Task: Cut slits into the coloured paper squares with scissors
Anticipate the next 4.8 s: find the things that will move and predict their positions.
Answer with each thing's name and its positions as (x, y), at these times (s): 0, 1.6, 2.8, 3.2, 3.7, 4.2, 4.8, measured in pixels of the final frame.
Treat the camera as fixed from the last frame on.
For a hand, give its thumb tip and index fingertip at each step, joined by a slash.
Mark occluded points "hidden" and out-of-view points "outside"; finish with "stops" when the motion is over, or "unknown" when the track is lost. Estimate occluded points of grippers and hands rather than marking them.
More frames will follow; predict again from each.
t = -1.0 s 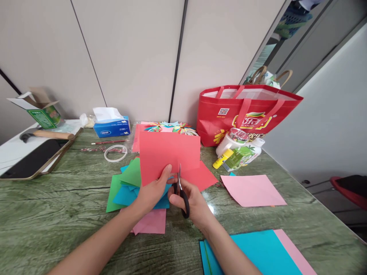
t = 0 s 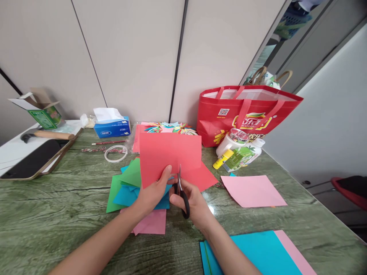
right hand: (170, 197)/(168, 186) (170, 196)/(169, 185) (171, 196)/(172, 188) (171, 194)/(172, 188) (171, 195)/(177, 190) (172, 193)/(173, 187) (171, 192)/(173, 188)

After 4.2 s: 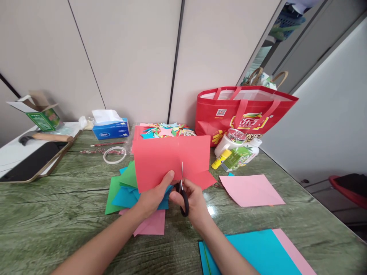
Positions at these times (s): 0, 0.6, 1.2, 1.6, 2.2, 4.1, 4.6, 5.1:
red paper sheet: (171, 161) (171, 161) (175, 164) (176, 164) (175, 165) (171, 165) (162, 162) (179, 161)
right hand: (170, 194)/(171, 188) (169, 193)/(171, 189) (171, 194)/(176, 185) (170, 194)/(174, 185) (170, 193)/(177, 191) (175, 184)/(172, 195) (176, 182)/(169, 188) (178, 184)/(169, 186)

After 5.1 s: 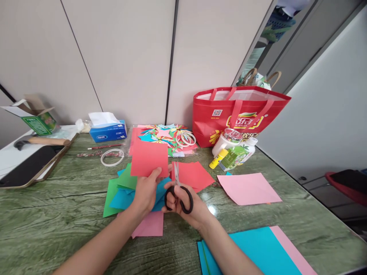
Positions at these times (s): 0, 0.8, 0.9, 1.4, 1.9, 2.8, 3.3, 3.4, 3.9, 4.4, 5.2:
black-handled scissors: (178, 189) (215, 176) (216, 177) (216, 177) (208, 175) (206, 174) (186, 193) (186, 193) (187, 193) (187, 191) (209, 172)
red paper sheet: (175, 161) (201, 159) (202, 160) (197, 164) (183, 177) (197, 175) (197, 175) (197, 175) (197, 175) (197, 175) hidden
red paper square: (185, 173) (185, 173) (185, 173) (175, 176) (149, 203) (169, 168) (166, 168) (166, 169) (167, 170) (167, 170) (185, 172)
right hand: (175, 185)/(166, 186) (207, 169)/(209, 168) (209, 169)/(211, 166) (210, 169)/(211, 165) (197, 172)/(200, 166) (193, 170)/(195, 167) (172, 187)/(171, 183) (173, 186)/(173, 185) (173, 188)/(176, 186) (174, 187)/(177, 190) (199, 172)/(202, 165)

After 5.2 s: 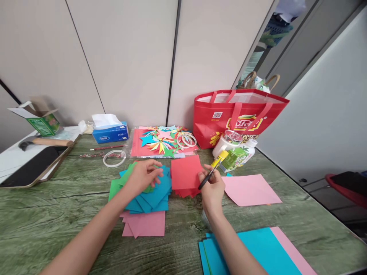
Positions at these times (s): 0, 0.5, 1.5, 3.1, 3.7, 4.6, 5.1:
black-handled scissors: (210, 173) (205, 177) (189, 181) (205, 176) (207, 176) (205, 178) (174, 201)
red paper square: (186, 173) (186, 178) (193, 179) stops
creased green paper sheet: (128, 173) (128, 173) (128, 173) (177, 166) (176, 180) (164, 174) (152, 146)
right hand: (200, 173)/(204, 166) (192, 172)/(195, 166) (178, 180)/(178, 176) (193, 172)/(197, 170) (201, 170)/(195, 166) (194, 173)/(201, 163) (161, 213)/(162, 199)

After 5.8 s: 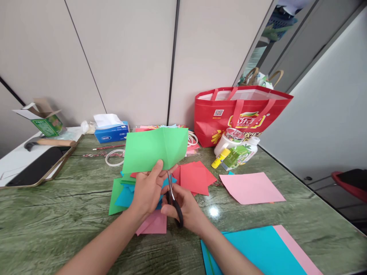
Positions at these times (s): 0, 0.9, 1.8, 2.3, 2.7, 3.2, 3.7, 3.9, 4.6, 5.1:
black-handled scissors: (173, 199) (178, 195) (176, 196) (176, 195) stops
creased green paper sheet: (156, 150) (157, 158) (157, 159) (158, 159) (157, 159) (158, 160) (158, 161) stops
left hand: (165, 161)/(168, 161) (171, 171)/(170, 167) (169, 172)/(169, 174) (170, 171)/(170, 176) (169, 172)/(170, 175) (170, 171)/(170, 180) (170, 172)/(170, 178) stops
right hand: (161, 211)/(161, 197) (168, 199)/(170, 188) (165, 201)/(166, 193) (165, 201)/(168, 195) (165, 200)/(168, 195) (165, 202)/(166, 196) (165, 203)/(167, 194) stops

